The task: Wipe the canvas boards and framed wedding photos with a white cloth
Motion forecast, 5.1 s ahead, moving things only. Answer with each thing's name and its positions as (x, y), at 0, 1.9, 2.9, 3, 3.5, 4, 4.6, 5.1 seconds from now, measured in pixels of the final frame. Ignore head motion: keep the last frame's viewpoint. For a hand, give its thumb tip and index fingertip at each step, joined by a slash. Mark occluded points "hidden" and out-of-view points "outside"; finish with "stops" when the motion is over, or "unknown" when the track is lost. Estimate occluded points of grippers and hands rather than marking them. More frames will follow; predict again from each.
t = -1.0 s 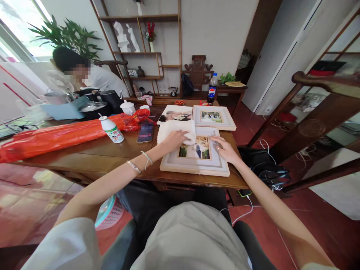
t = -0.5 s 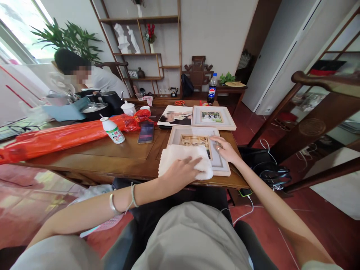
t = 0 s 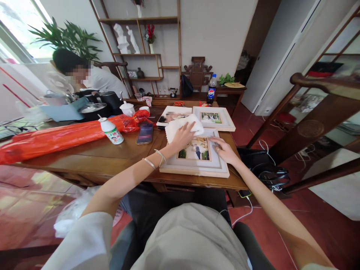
white cloth: (183, 126) hidden (181, 127) (182, 128) (196, 162) (182, 136) (187, 136) (189, 135)

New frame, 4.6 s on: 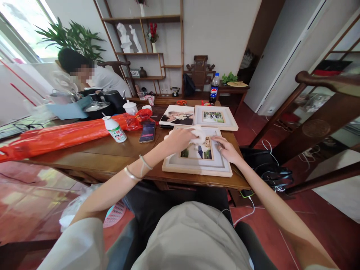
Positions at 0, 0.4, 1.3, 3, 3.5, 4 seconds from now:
white cloth: (190, 135) (192, 133) (167, 142) stops
framed wedding photo with golden background: (197, 150) (197, 150) (202, 148) (277, 147) (249, 125) (230, 110)
framed wedding photo with green garden: (214, 117) (214, 117) (214, 117) (217, 118) (225, 141) (214, 157)
left hand: (189, 140)/(196, 141) (194, 143)/(200, 145) (168, 154)/(174, 157) (213, 124)/(206, 126) (213, 152)/(207, 150) (200, 178)/(191, 174)
right hand: (218, 147)/(210, 139) (218, 147)/(211, 139) (222, 151)/(226, 140) (312, 165)/(317, 152) unknown

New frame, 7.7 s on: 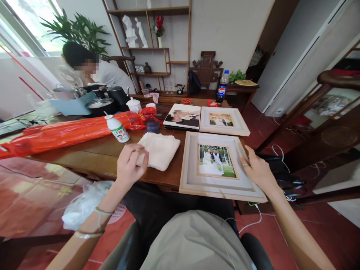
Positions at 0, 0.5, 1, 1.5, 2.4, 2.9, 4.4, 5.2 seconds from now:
white cloth: (159, 150) (158, 148) (158, 144) (155, 128) (177, 147) (177, 139) (177, 136) (181, 146)
framed wedding photo with green garden: (217, 161) (217, 161) (216, 160) (215, 159) (211, 158) (207, 158) (205, 156) (205, 156)
left hand: (148, 156)/(148, 153) (160, 162)/(159, 166) (164, 152)/(163, 154) (148, 127)/(147, 117) (177, 161)/(187, 159) (177, 147)/(184, 149) (182, 143)/(186, 142) (184, 160)/(190, 156)
right hand: (243, 157)/(246, 146) (243, 157)/(246, 145) (243, 157)/(246, 145) (241, 157)/(244, 144) (238, 158)/(239, 147) (233, 157)/(233, 147) (227, 158)/(218, 147) (231, 161)/(218, 149)

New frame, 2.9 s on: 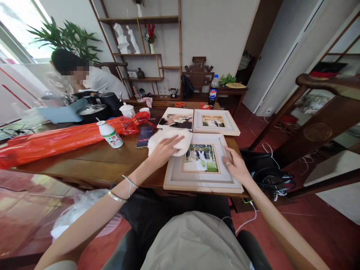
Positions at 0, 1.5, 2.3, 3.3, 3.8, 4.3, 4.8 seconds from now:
white cloth: (170, 142) (171, 138) (174, 148) (177, 147) (177, 152) (177, 152) (188, 153)
left hand: (170, 149)/(177, 151) (175, 146)/(179, 144) (178, 161)/(183, 157) (182, 162)/(188, 157) (182, 163)/(188, 161) (185, 164)/(190, 155) (194, 168)/(199, 164)
right hand: (224, 156)/(224, 147) (219, 157)/(210, 148) stops

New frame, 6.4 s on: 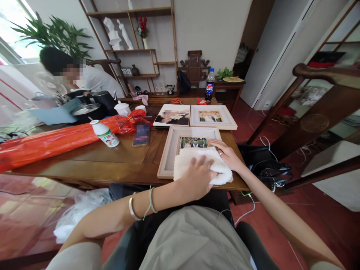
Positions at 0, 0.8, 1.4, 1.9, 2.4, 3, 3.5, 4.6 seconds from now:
white cloth: (202, 165) (174, 149) (175, 133) (175, 156) (169, 136) (181, 142) (198, 132) (173, 127)
left hand: (210, 183)/(214, 176) (178, 160)/(185, 157) (179, 145)/(183, 140) (182, 166)/(187, 162) (174, 146)/(180, 143) (186, 151)/(192, 146) (204, 139)/(207, 141) (174, 136)/(181, 135)

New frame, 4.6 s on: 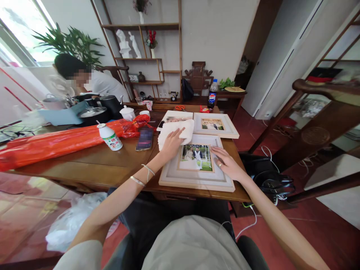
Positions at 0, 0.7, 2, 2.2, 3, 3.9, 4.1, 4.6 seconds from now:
white cloth: (176, 133) (176, 154) (176, 157) (177, 138) (185, 157) (202, 172) (194, 161) (180, 170)
left hand: (177, 142)/(184, 141) (187, 166)/(185, 164) (188, 170)/(188, 164) (190, 147)/(188, 142) (196, 169)/(196, 166) (218, 191)/(215, 183) (208, 173)/(206, 168) (190, 182)/(192, 181)

